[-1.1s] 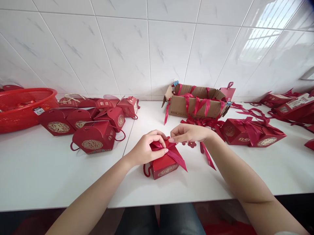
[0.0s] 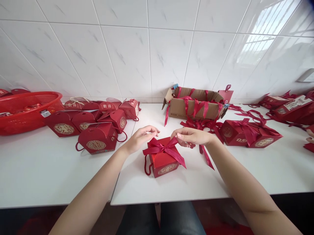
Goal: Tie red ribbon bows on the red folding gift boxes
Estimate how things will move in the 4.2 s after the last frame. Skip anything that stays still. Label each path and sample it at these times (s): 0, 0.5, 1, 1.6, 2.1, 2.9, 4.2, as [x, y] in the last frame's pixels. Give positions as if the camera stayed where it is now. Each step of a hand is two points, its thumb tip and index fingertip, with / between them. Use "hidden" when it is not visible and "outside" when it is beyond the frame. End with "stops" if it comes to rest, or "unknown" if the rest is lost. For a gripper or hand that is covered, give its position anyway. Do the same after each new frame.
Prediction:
red gift box with tied bow: [164, 159] [164, 161] [164, 159] [214, 164] [255, 135] [250, 122] [250, 122]
pile of red ribbons and tags: [200, 126] [200, 126] [200, 126] [200, 126] [200, 126] [200, 126] [180, 127]
left hand: [157, 136]/[158, 138] [151, 146]/[157, 138] [155, 138]/[149, 143] [163, 149]/[165, 146] [167, 153]/[167, 148] [166, 152]/[166, 145] [161, 146]/[161, 142]
right hand: [175, 136]/[177, 143] [174, 149]/[170, 139] [176, 165]/[171, 126] [206, 174]/[227, 139] [241, 135]/[276, 133] [221, 126]/[228, 122] [169, 139]/[172, 128]

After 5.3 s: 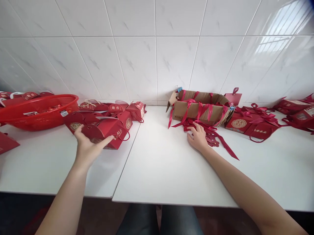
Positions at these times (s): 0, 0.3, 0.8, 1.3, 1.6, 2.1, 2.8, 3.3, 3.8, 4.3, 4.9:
red gift box with rope handle: [103, 133] [148, 140] [164, 142] [164, 143] [164, 144] [164, 144] [164, 146] [164, 145] [164, 146] [164, 146] [164, 148]
red satin ribbon: hidden [195, 132] [233, 97] [210, 121] [195, 138] [198, 141] [195, 138] [194, 138] [193, 138] stops
left hand: [112, 135]/[85, 122] [143, 143]/[137, 120] [158, 149]/[156, 125] [154, 146]/[155, 124] [159, 137]/[162, 130] [162, 136]/[164, 134] [166, 141]/[171, 136] [167, 141]/[171, 136] [167, 141]/[171, 136] [167, 140]/[171, 135] [168, 135]/[168, 138]
right hand: [189, 134]/[187, 129] [191, 133]/[189, 133] [233, 94]/[225, 92] unknown

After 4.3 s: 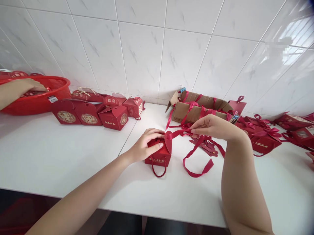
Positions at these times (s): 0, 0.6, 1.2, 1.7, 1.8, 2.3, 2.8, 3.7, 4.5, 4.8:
red gift box with rope handle: [159, 151] [160, 154] [159, 154] [157, 153] [157, 154] [159, 157] [159, 158] [156, 152] stops
red satin ribbon: [193, 148] [191, 149] [180, 153] [176, 152] [176, 153] [178, 160] [178, 162] [158, 138] [159, 137] [158, 134]
left hand: [163, 144]/[168, 139] [165, 139]/[165, 142] [152, 125]/[153, 129] [155, 141]/[148, 137] [151, 135]/[147, 133] [149, 133]/[148, 130] [149, 136]/[147, 141] [124, 71]/[124, 76] [110, 55]/[106, 59] [121, 63]/[111, 55]
right hand: [192, 133]/[191, 137] [190, 134]/[188, 139] [166, 129]/[165, 134] [171, 114]/[171, 125] [167, 119]/[169, 129] [153, 136]/[156, 144] [153, 135]/[155, 138] [175, 160]/[179, 153] [203, 132]/[208, 130] [206, 109]/[204, 107]

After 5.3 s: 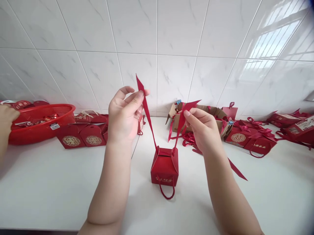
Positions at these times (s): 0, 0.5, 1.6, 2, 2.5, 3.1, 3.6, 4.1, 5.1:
red satin ribbon: [165, 152] [166, 151] [163, 153] [163, 153] [163, 155] [163, 156] [171, 126] [179, 127] [186, 136]
left hand: [147, 93]/[139, 92] [163, 101]/[153, 91] [152, 97]/[149, 100] [154, 99]/[152, 98] [157, 100]/[156, 101] [166, 103]/[164, 99] [175, 106]/[170, 98] [176, 111]/[172, 115] [177, 131]/[182, 133]
right hand: [186, 112]/[187, 121] [183, 108]/[185, 108] [188, 108]/[189, 104] [191, 102]/[191, 103] [184, 99]/[186, 99] [184, 100]/[186, 101] [174, 105]/[170, 109] [180, 103]/[173, 115] [189, 111]/[184, 118]

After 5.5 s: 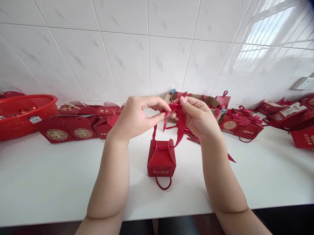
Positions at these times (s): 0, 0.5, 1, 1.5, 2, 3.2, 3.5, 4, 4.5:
red satin ribbon: [179, 121] [174, 132] [174, 130] [176, 128] [176, 127] [176, 109] [177, 110] [178, 112] [178, 115]
left hand: [168, 113]/[173, 112] [161, 94]/[158, 95] [158, 87]/[156, 90] [157, 84]/[155, 90] [159, 85]/[156, 91] [180, 96]/[174, 94] [182, 98]/[171, 85] [177, 98]/[171, 97] [174, 115]/[173, 114]
right hand: [182, 98]/[175, 105] [186, 98]/[184, 100] [189, 92]/[189, 97] [187, 90]/[188, 93] [192, 86]/[190, 93] [179, 94]/[175, 97] [180, 95]/[177, 106] [184, 89]/[176, 103] [180, 94]/[174, 101]

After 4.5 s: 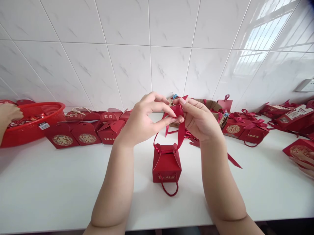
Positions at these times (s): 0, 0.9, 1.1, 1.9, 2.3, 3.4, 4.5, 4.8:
red satin ribbon: [180, 119] [167, 121] [168, 120] [167, 137] [168, 150] [166, 151] stops
left hand: [176, 120]/[175, 119] [167, 115]/[175, 112] [167, 115]/[175, 113] [141, 122]/[140, 124] [134, 136]/[133, 132] [146, 137]/[145, 133] [158, 149]/[155, 143] [156, 147]/[144, 155]
right hand: [181, 100]/[176, 106] [176, 116]/[170, 117] [178, 116]/[172, 117] [216, 159]/[210, 162] [233, 188]/[226, 193] [228, 161]/[225, 152] [171, 155]/[181, 158] [173, 152]/[184, 158]

